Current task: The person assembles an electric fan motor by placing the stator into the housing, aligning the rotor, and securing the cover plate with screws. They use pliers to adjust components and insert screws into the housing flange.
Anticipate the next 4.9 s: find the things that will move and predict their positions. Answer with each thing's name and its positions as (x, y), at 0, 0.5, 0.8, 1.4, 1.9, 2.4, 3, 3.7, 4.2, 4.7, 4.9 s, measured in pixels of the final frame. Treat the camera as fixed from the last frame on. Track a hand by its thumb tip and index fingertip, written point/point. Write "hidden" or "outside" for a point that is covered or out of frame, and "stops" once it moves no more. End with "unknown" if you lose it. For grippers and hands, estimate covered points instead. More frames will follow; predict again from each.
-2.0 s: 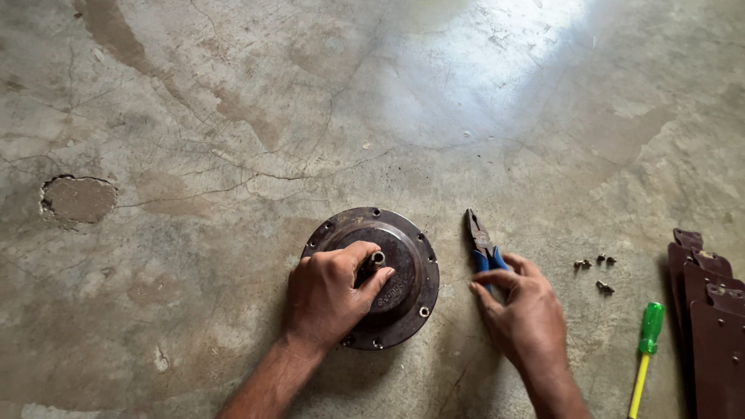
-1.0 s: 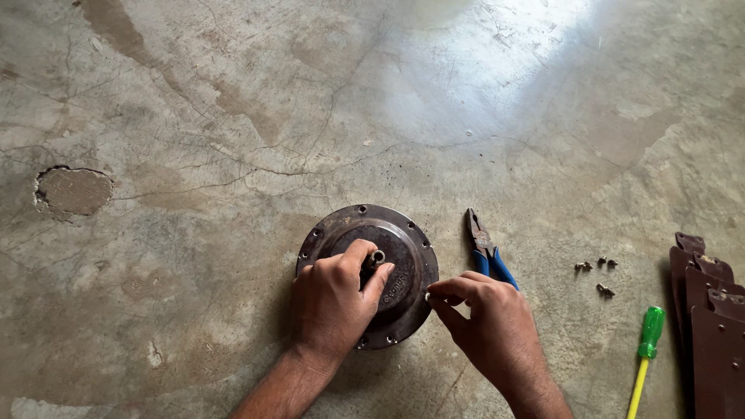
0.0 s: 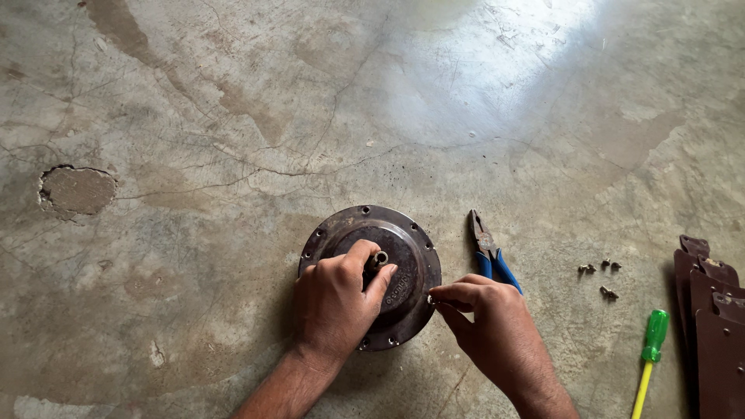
round dark brown fan motor housing: (370, 277) (369, 278) (369, 279) (373, 276) (367, 266) (361, 263) (366, 265) (371, 273) (369, 279) (371, 269) (370, 269)
small silver screw: (431, 299) (430, 299) (434, 295) (443, 287) (461, 257) (447, 271) (448, 281) (461, 284) (457, 275) (459, 251) (456, 252)
left hand: (391, 267)/(372, 255) (391, 269)/(373, 256) (389, 269)/(373, 255) (394, 280)/(335, 216) (387, 280)/(362, 228) (380, 261)/(364, 247) (371, 274)/(300, 215) (362, 277)/(304, 217) (372, 277)/(311, 205) (375, 274)/(309, 217) (374, 272)/(314, 228)
right hand: (431, 304)/(426, 288) (432, 304)/(430, 293) (429, 307)/(438, 305) (450, 280)/(446, 287) (474, 254)/(460, 255) (464, 267)/(452, 266) (462, 273)/(450, 277) (473, 284)/(466, 284) (472, 272)/(460, 271) (473, 247)/(455, 251) (469, 247)/(451, 250)

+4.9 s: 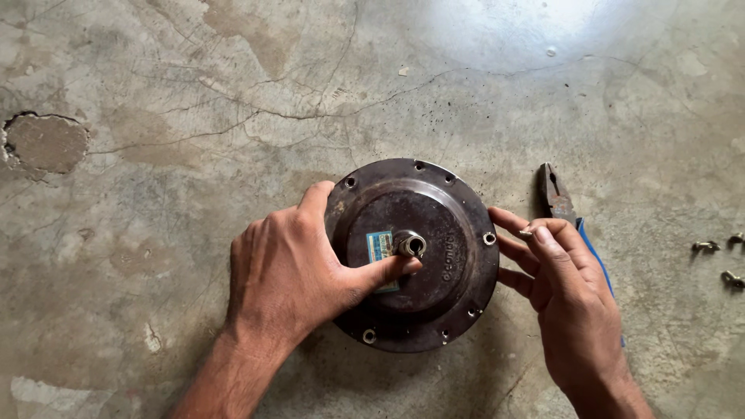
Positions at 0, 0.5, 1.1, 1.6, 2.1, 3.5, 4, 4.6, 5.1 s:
round dark brown fan motor housing: (407, 255) (411, 251) (408, 248) (402, 251) (404, 245) stops
small silver screw: (526, 233) (524, 231) (518, 228) (506, 228) (516, 232) (503, 218) (501, 220) (486, 222) (487, 220)
left hand: (412, 261)/(339, 201) (413, 257)/(326, 224) (414, 256)/(324, 226) (407, 252)/(324, 199) (396, 249)/(325, 179) (393, 253)/(370, 181) (422, 243)/(399, 201) stops
right hand: (546, 227)/(518, 230) (545, 227)/(519, 228) (533, 226)/(510, 231) (524, 223)/(504, 224) (537, 228)/(519, 233) (514, 222)/(501, 215) (514, 226)/(511, 215) (495, 230)/(488, 210) (488, 230)/(490, 211)

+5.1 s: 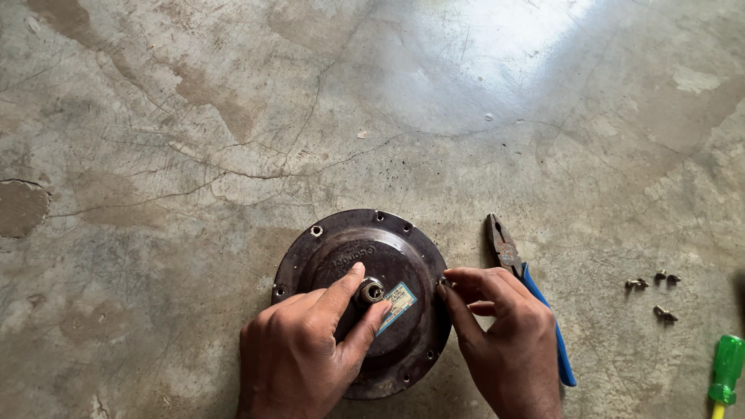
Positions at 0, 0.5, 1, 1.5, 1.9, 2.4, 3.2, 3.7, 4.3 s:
right hand: (445, 291)/(446, 272) (447, 292)/(445, 268) (446, 290)/(441, 264) (437, 289)/(449, 280) (443, 290)/(444, 278) (446, 301)/(444, 278) (442, 300)/(448, 287) (441, 303)/(445, 274) (446, 300)/(448, 283)

